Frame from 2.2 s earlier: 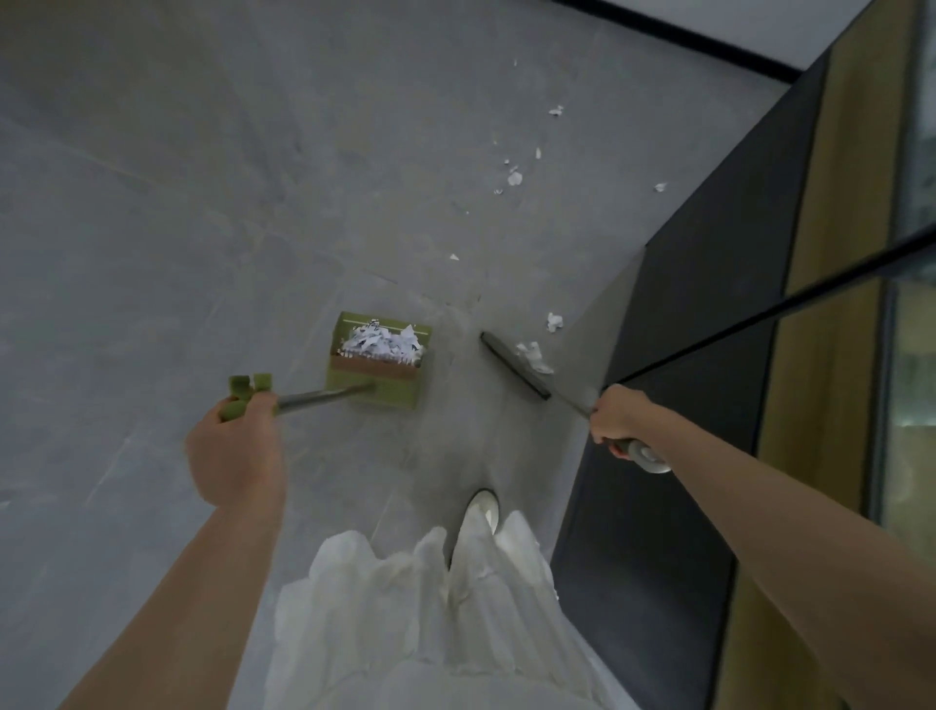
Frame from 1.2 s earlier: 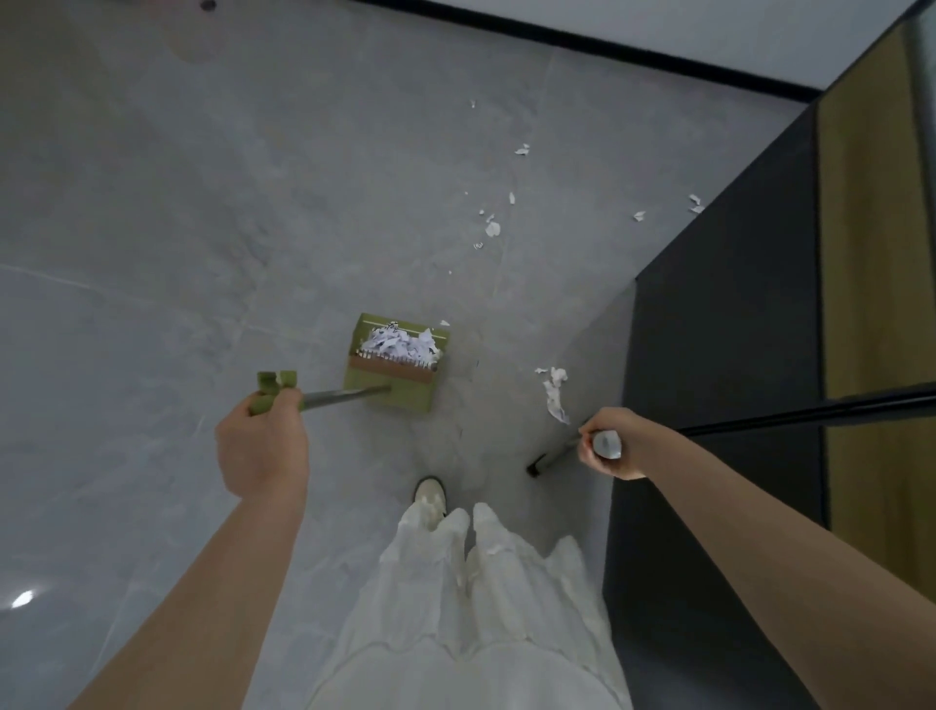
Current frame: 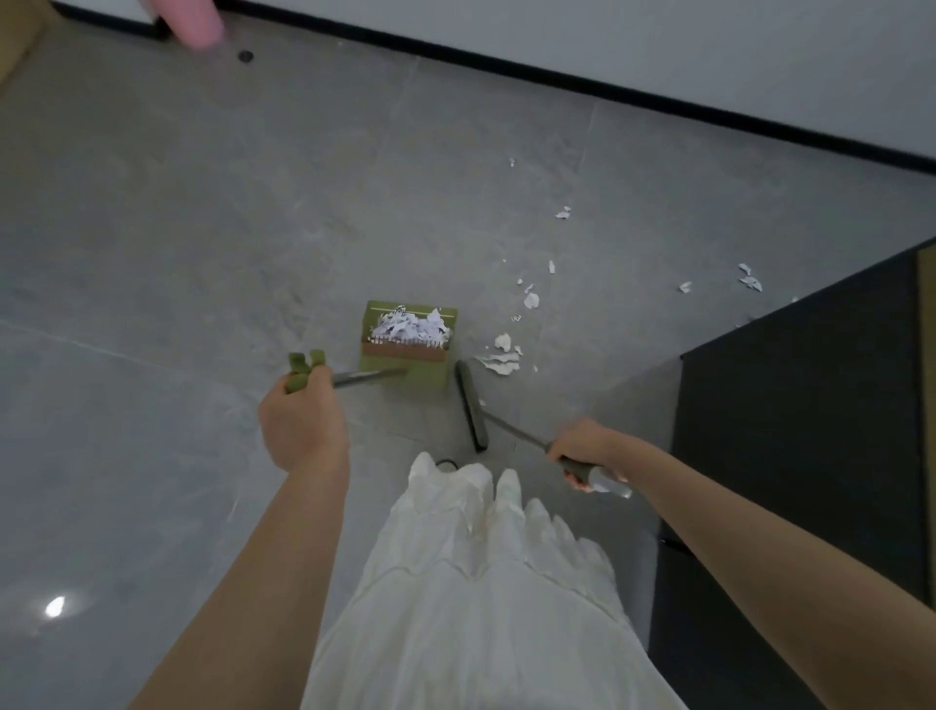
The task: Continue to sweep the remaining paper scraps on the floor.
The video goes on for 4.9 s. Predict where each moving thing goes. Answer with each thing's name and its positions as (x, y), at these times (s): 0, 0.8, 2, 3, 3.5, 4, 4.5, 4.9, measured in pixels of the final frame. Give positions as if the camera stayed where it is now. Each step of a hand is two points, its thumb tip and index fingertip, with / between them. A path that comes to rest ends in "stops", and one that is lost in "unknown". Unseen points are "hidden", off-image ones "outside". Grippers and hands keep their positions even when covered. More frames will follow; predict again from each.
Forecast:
green long-handled dustpan: (405, 363) (425, 261) (516, 154) (526, 88) (515, 30) (571, 5) outside (749, 2)
grey-handled broom: (475, 408) (496, 326) (596, 217) (568, 141) (603, 75) (663, 50) (819, 93) (869, 141)
heap of shredded white paper: (411, 326) (430, 228) (519, 126) (530, 62) (522, 6) outside outside outside
loose white paper scraps: (500, 357) (514, 299) (604, 170) (604, 170) (616, 59) (644, 46) (593, 233) (593, 233)
left hand: (315, 369)/(321, 385) (346, 260)/(347, 281) (451, 155)/(442, 186) (468, 84)/(460, 109) (461, 20)/(455, 49) outside/(507, 8) outside outside
right hand: (559, 458)/(563, 462) (595, 358)/(597, 365) (707, 232)/(705, 241) (635, 172)/(644, 171) (652, 120)/(656, 114) (686, 109)/(692, 95) (817, 134)/(816, 126) (858, 161)/(855, 179)

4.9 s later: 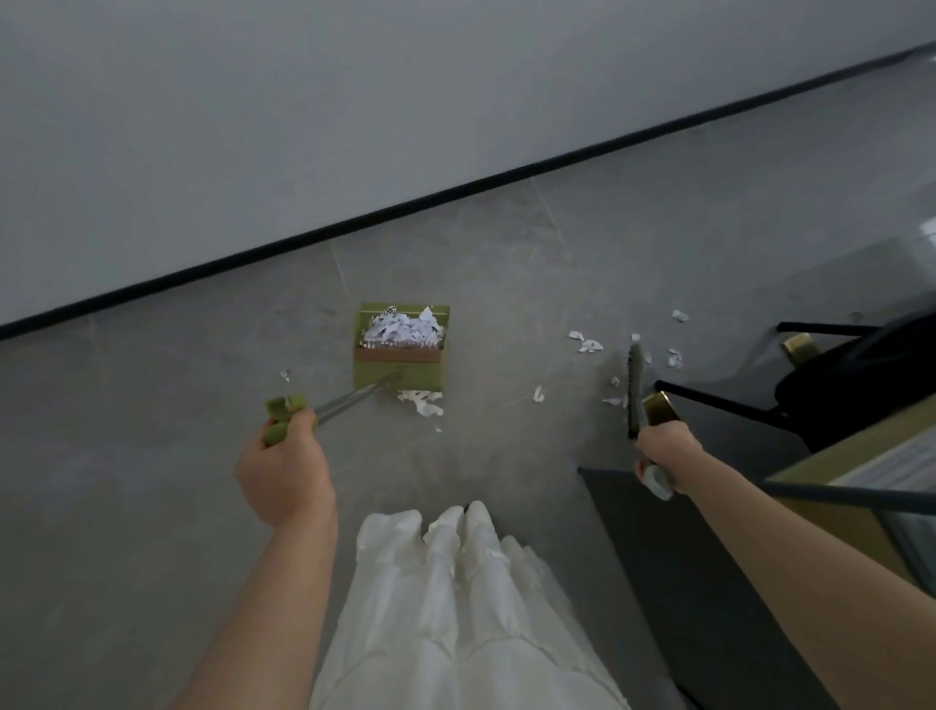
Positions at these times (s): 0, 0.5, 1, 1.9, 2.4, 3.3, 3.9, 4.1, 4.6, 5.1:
green long-handled dustpan: (399, 367) (407, 296) (415, 248) (465, 242) (547, 195) (639, 149) (613, 146) (591, 155) (473, 212) (337, 308)
grey-handled broom: (635, 391) (538, 355) (591, 314) (548, 300) (730, 263) (699, 208) (716, 212) (679, 219) (547, 287) (435, 351)
heap of shredded white paper: (402, 329) (416, 264) (429, 217) (484, 214) (563, 167) (654, 122) (625, 120) (604, 128) (486, 179) (346, 269)
loose white paper scraps: (421, 403) (421, 403) (421, 403) (421, 403) (421, 403) (421, 403) (421, 403) (421, 403) (421, 403) (400, 384)
left hand: (303, 412)/(303, 427) (322, 313)/(319, 329) (335, 246)/(327, 261) (391, 226)/(386, 244) (483, 186)/(478, 196) (574, 138)/(566, 152) (545, 149)/(546, 158) (522, 156)/(520, 170) (390, 220)/(387, 235) (247, 319)/(247, 335)
right hand: (642, 441)/(649, 446) (571, 412)/(572, 407) (605, 370)/(608, 377) (596, 383)/(594, 384) (719, 319)/(720, 325) (743, 255)/(750, 250) (731, 263)/(739, 271) (704, 276)/(708, 291) (571, 368)/(576, 378) (487, 427)/(487, 439)

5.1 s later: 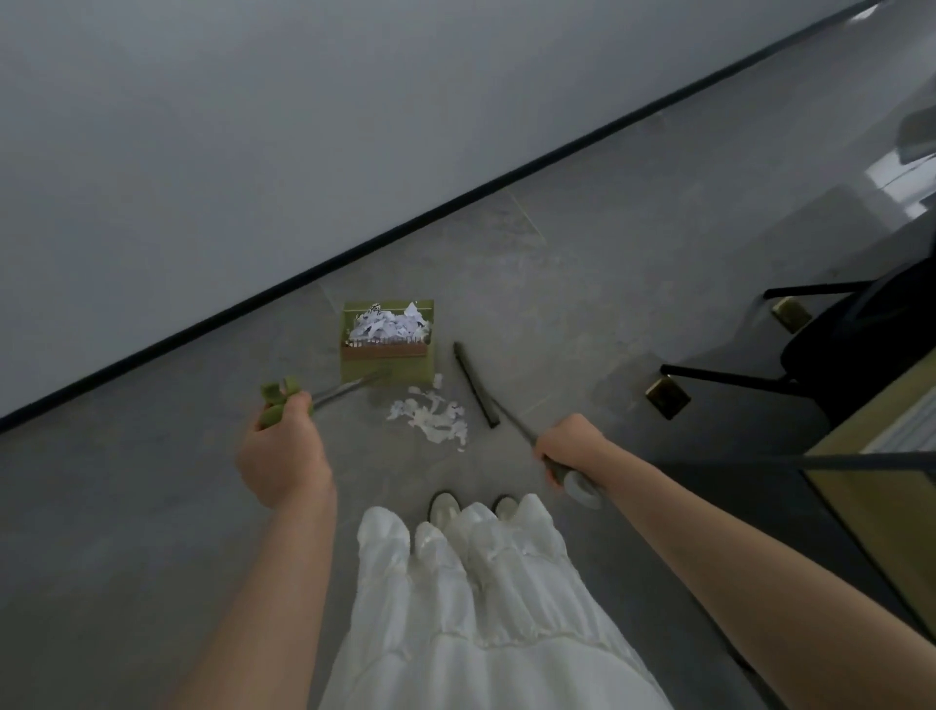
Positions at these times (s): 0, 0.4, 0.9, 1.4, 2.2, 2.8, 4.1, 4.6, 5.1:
green long-handled dustpan: (386, 365) (335, 432) (266, 517) (147, 615) (31, 677) outside outside outside (19, 651)
grey-handled broom: (478, 386) (550, 435) (498, 489) (320, 495) (223, 463) (112, 491) outside (63, 584) (96, 455)
heap of shredded white paper: (389, 325) (330, 395) (247, 479) (123, 576) (3, 641) outside outside outside outside
loose white paper scraps: (430, 417) (426, 435) (426, 435) (334, 459) (142, 526) (189, 487) (262, 443) stops
left hand: (303, 391)/(303, 407) (247, 496)/(249, 510) (159, 627)/(170, 630) outside outside outside outside outside outside
right hand: (542, 453)/(548, 466) (571, 464)/(569, 470) (510, 526)/(507, 528) (366, 523)/(366, 508) (290, 498)/(273, 516) (215, 515)/(219, 519) outside (167, 550)/(162, 547) (194, 444)/(197, 440)

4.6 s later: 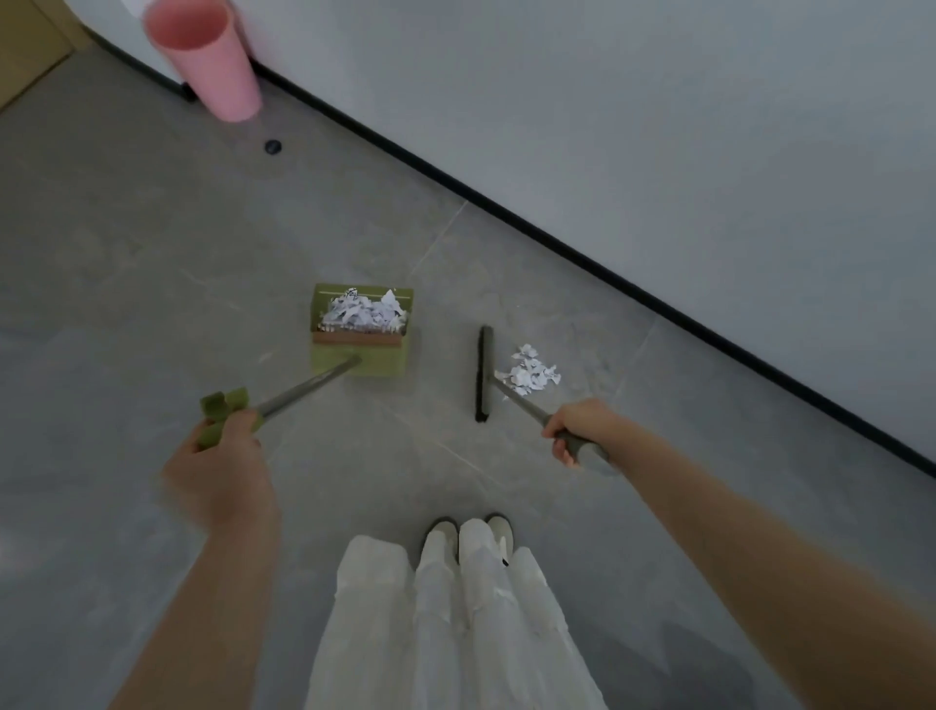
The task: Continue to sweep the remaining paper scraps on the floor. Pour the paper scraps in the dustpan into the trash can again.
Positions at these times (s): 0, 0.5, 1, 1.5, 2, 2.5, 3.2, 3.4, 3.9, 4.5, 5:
green long-handled dustpan: (360, 350) (435, 380) (474, 413) (486, 425) (488, 434) (490, 456) (486, 416) (468, 373) (350, 161) outside outside
grey-handled broom: (486, 375) (596, 338) (612, 362) (584, 363) (530, 404) (520, 430) (511, 374) (493, 324) (367, 94) outside outside
heap of shredded white paper: (363, 313) (449, 347) (495, 392) (505, 408) (506, 418) (502, 436) (492, 382) (474, 337) (354, 121) outside outside
loose white paper scraps: (528, 372) (528, 372) (528, 372) (528, 372) (488, 418) hidden hidden hidden hidden hidden hidden
left hand: (247, 410)/(249, 433) (324, 417)/(316, 432) (380, 433)/(367, 434) (423, 429)/(420, 439) (437, 434)/(432, 452) (441, 461)/(439, 480) (410, 414)/(409, 444) (384, 367)/(381, 391) (255, 156)/(262, 190) outside outside
right hand: (549, 440)/(557, 440) (656, 416)/(660, 416) (653, 445)/(662, 447) (631, 471)/(639, 464) (617, 520)/(617, 518) (613, 558)/(614, 551) (613, 476)/(622, 469) (608, 413)/(614, 413) (506, 186)/(514, 192) outside outside

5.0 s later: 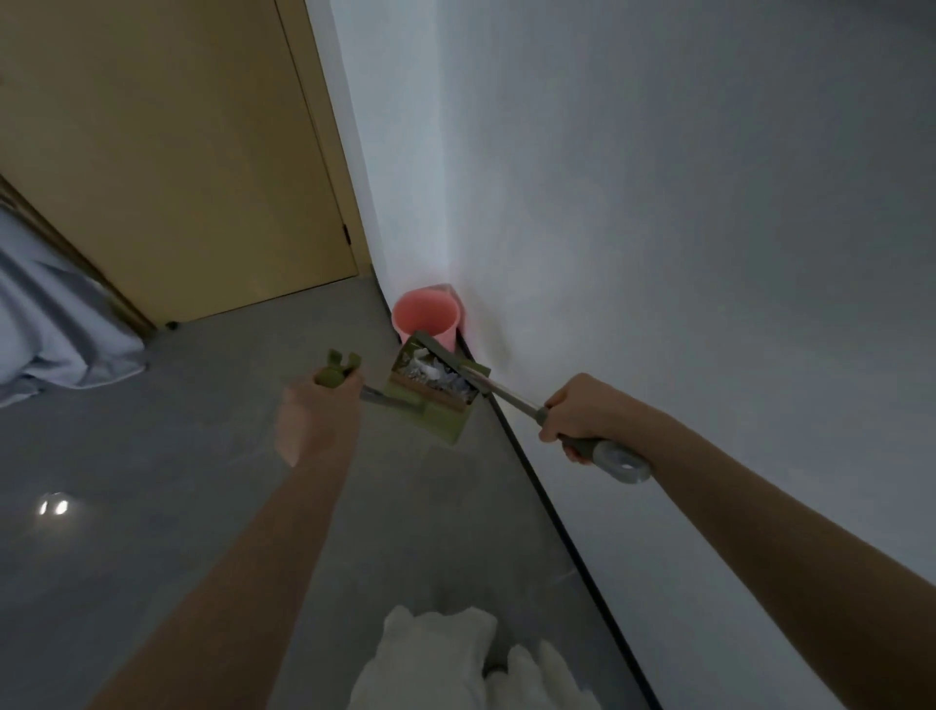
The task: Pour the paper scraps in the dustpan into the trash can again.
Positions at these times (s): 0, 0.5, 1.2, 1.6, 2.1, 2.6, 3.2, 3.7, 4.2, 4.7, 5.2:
green long-handled dustpan: (430, 400) (429, 256) (423, 218) (423, 215) (428, 209) (428, 214) (422, 212) (426, 211) stops
grey-handled broom: (455, 365) (449, 231) (458, 199) (474, 215) (481, 227) (487, 229) (481, 226) (477, 226) (476, 221) (468, 221) (464, 223)
heap of shredded white paper: (437, 376) (435, 239) (430, 204) (431, 205) (444, 206) (450, 212) (448, 216) (447, 219) (448, 223) (442, 230) (444, 235)
left hand: (358, 366)/(353, 391) (375, 231)/(368, 252) (399, 192)/(386, 209) (417, 204)/(401, 212) (448, 239)/(435, 237) (446, 266)/(440, 249) (446, 270)/(441, 256) (447, 272)/(444, 257) (444, 276)/(443, 260) (433, 292)/(436, 276) (423, 305)/(432, 286)
right hand: (549, 438)/(553, 441) (520, 288)/(523, 292) (523, 249)/(524, 254) (530, 266)/(530, 273) (528, 272)/(530, 281) (525, 274)/(529, 283) (516, 273)/(519, 269) (508, 270)/(512, 266) (495, 259)/(499, 257) (489, 257)/(491, 249) (485, 254)/(491, 248)

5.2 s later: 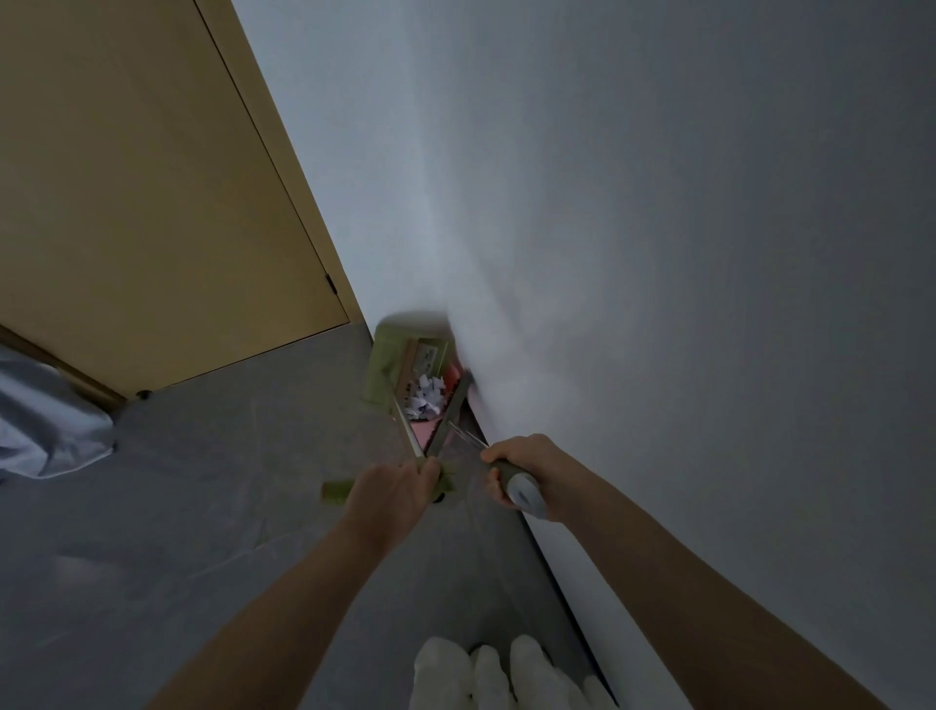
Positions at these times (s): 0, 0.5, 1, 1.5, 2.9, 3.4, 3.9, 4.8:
green long-handled dustpan: (401, 375) (397, 375) (398, 375) (396, 371) (398, 369) (392, 371) (398, 376) (371, 375)
left hand: (397, 513)/(408, 492) (407, 517)/(419, 490) (418, 488)/(434, 461) (412, 491)/(421, 477) (419, 517)/(425, 500) (422, 501)/(427, 483) (417, 508)/(418, 493) (381, 407)/(383, 403)
right hand: (484, 465)/(492, 461) (478, 460)/(484, 456) (475, 457)/(482, 455) (486, 457)/(494, 455) (486, 434)/(501, 432) (486, 440)/(504, 437) (492, 438)/(508, 435) (490, 432)/(506, 426)

